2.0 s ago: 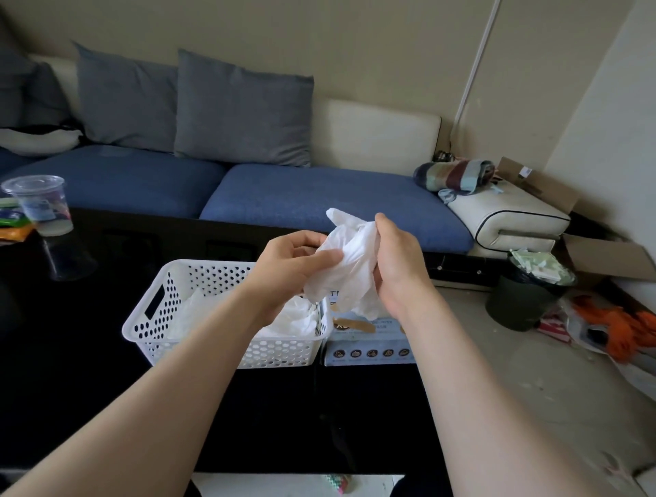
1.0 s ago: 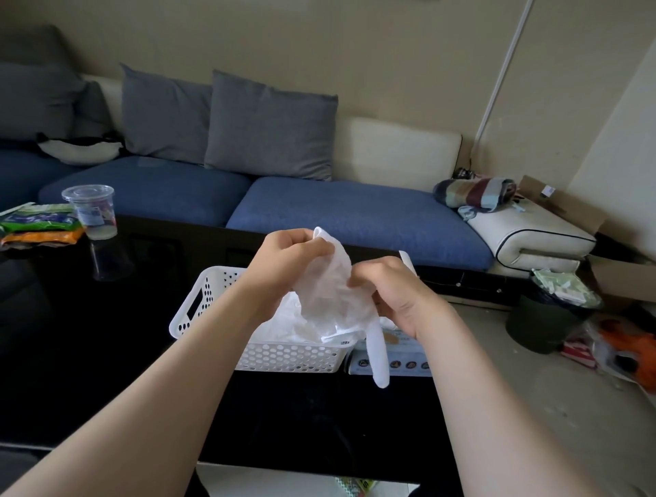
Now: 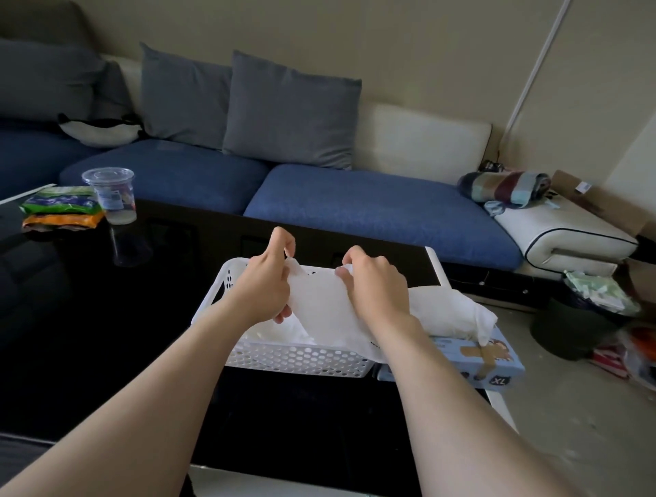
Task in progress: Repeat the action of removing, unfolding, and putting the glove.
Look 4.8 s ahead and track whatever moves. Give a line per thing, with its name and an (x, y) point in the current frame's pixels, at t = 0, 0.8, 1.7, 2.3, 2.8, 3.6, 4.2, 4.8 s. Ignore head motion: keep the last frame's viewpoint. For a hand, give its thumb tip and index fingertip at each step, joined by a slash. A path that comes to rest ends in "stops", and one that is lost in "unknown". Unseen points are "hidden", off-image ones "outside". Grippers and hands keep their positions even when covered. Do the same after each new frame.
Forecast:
white disposable glove: (326, 307) (286, 308) (347, 320) stops
white disposable glove: (449, 313) (449, 313) (449, 313) (426, 318) (436, 311) (449, 291) (446, 268) (378, 292)
left hand: (275, 269)/(291, 258) (238, 292)/(251, 288) (318, 285)/(314, 293) (407, 313)/(399, 303) (410, 303)/(414, 292) (425, 314)/(424, 301) (402, 260)/(416, 283) (377, 243)/(373, 255)
right hand: (345, 262)/(352, 260) (320, 264)/(321, 257) (363, 283)/(355, 280) (431, 304)/(427, 305) (439, 279)/(437, 295) (470, 240)/(479, 277) (490, 229)/(464, 243) (381, 251)/(397, 242)

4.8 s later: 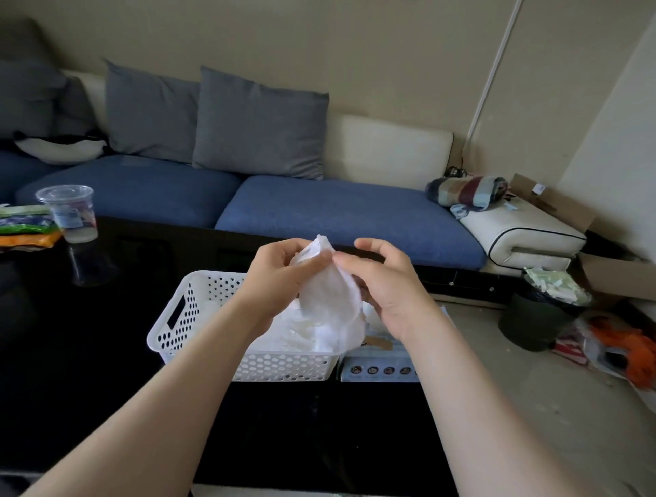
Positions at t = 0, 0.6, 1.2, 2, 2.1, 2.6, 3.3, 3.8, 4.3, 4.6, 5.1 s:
white disposable glove: (330, 295) (311, 307) (299, 311) (314, 322) (306, 325) (262, 322) (268, 325) (239, 323) stops
white disposable glove: hidden hidden hidden hidden (374, 308) (374, 308) (374, 308) (374, 308) (404, 306) (417, 297) (425, 286)
left hand: (328, 249)/(326, 261) (302, 239)/(301, 258) (262, 248)/(265, 262) (271, 268)/(273, 277) (261, 273)/(257, 279) (218, 289)/(213, 283) (240, 331)/(249, 320) (327, 304)/(326, 311) (372, 316)/(364, 300) (377, 304)/(372, 288) (377, 318)/(373, 321)
right hand: (333, 256)/(350, 247) (328, 290)/(337, 296) (315, 260)/(324, 275) (337, 283)/(335, 286) (328, 286)/(327, 290) (286, 286)/(286, 281) (284, 319)/(273, 310) (371, 283)/(363, 262) (390, 292)/(390, 300) (400, 272)/(400, 295) (431, 250)/(424, 271)

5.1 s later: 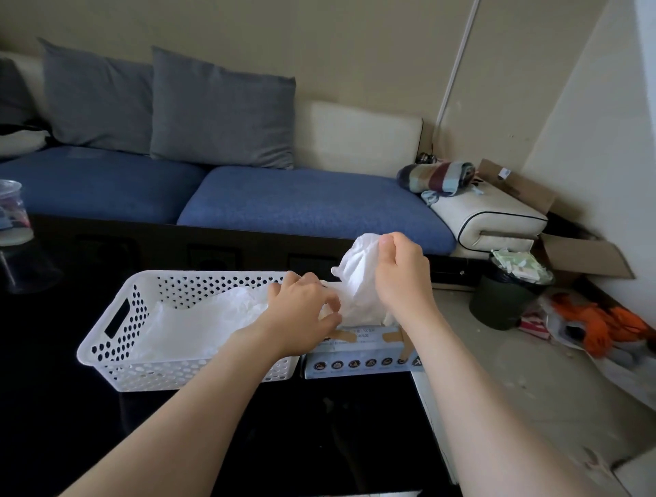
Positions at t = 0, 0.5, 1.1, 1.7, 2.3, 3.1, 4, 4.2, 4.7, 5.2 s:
white disposable glove: (361, 279) (365, 264) (302, 302) (273, 292) (270, 307) (265, 282) (221, 322) (228, 323) (237, 323) (241, 322)
left hand: (340, 310)/(336, 314) (338, 301)/(345, 285) (284, 228)/(295, 248) (266, 244)/(273, 256) (241, 268)/(223, 257) (231, 244)/(231, 239) (145, 304)/(172, 302) (157, 302)/(175, 290) (211, 336)/(219, 308) (224, 330)/(220, 313)
right hand: (392, 238)/(385, 259) (405, 235)/(403, 243) (331, 263)/(328, 267) (274, 260)/(272, 269) (296, 276)/(290, 293) (299, 272)/(304, 277) (251, 272)/(256, 265) (256, 269)/(253, 268) (257, 313)/(245, 318) (258, 336)/(257, 340)

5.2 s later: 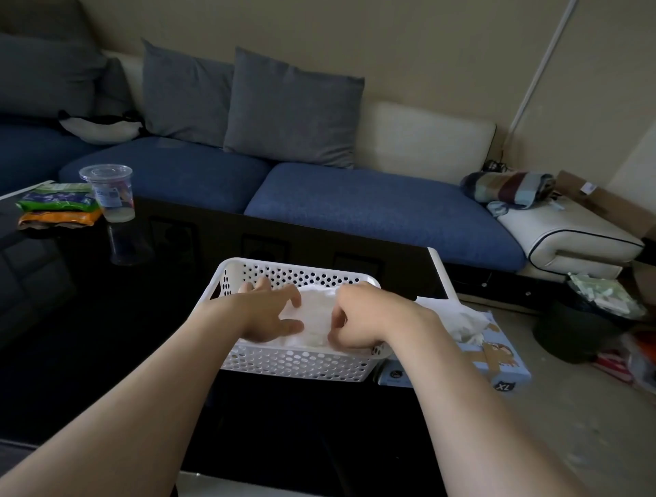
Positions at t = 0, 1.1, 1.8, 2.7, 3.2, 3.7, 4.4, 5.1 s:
white disposable glove: (314, 318) (313, 323) (266, 313) stops
white disposable glove: (456, 321) (456, 321) (456, 321) (503, 308) (492, 329) (528, 307) (424, 310) (409, 338)
left hand: (304, 324)/(298, 306) (306, 339)/(313, 294) (353, 303)/(364, 293) (437, 306)/(437, 299) (410, 313)/(427, 296) (446, 277)/(432, 264) (379, 243)/(375, 260) (341, 248)/(344, 262)
right hand: (339, 335)/(336, 338) (320, 307)/(314, 298) (433, 300)/(428, 272) (489, 261)/(471, 268) (481, 272)/(468, 288) (517, 253)/(502, 251) (383, 272)/(367, 288) (396, 295)/(395, 308)

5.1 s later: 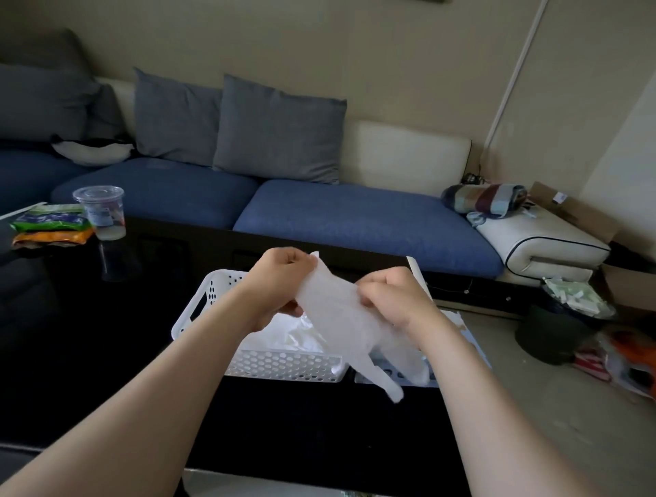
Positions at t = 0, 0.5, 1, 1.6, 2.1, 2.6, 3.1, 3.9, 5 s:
white disposable glove: (346, 320) (286, 314) (259, 309) (271, 309) (279, 306) (322, 319) stops
white disposable glove: hidden (415, 329) (415, 329) (415, 329) (415, 329) (415, 329) (426, 326) (404, 311) (347, 326)
left hand: (314, 257)/(318, 269) (263, 269)/(255, 273) (219, 293)/(226, 272) (273, 324)/(281, 299) (292, 328)/(287, 289) (321, 296)/(324, 293) (375, 311)/(377, 308) (376, 255)/(385, 275) (308, 258)/(306, 267)
right hand: (365, 298)/(364, 309) (332, 283)/(332, 275) (306, 288)/(311, 278) (281, 339)/(291, 297) (288, 331)/(299, 317) (390, 299)/(387, 295) (422, 298)/(410, 306) (372, 277)/(375, 278) (360, 308)/(358, 311)

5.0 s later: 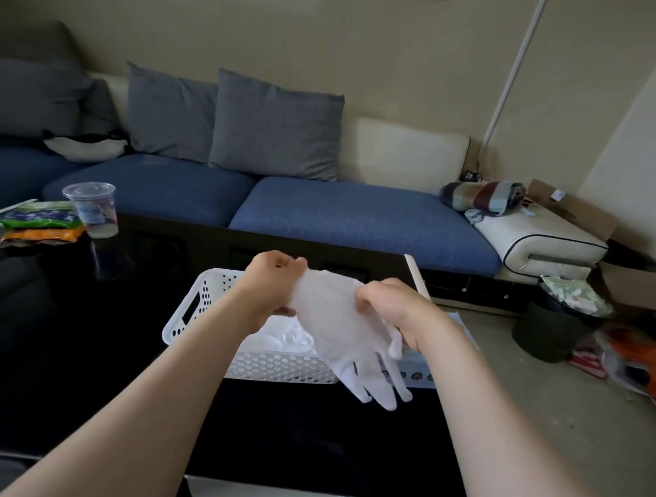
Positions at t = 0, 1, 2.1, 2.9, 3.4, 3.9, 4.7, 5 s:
white disposable glove: (343, 328) (270, 321) (291, 321) (255, 321) stops
white disposable glove: hidden (424, 330) (424, 330) (391, 327) (387, 330) (399, 325) (404, 316) (413, 310)
left hand: (303, 257)/(302, 266) (222, 289)/(214, 281) (284, 332)/(281, 303) (389, 350)/(376, 301) (397, 356)/(378, 316) stops
right hand: (357, 308)/(355, 311) (307, 286)/(316, 292) (309, 353)/(301, 326) (389, 327)/(398, 329) (397, 324)/(402, 330) (424, 308)/(426, 308) (427, 291)/(418, 298) (442, 271)/(428, 292)

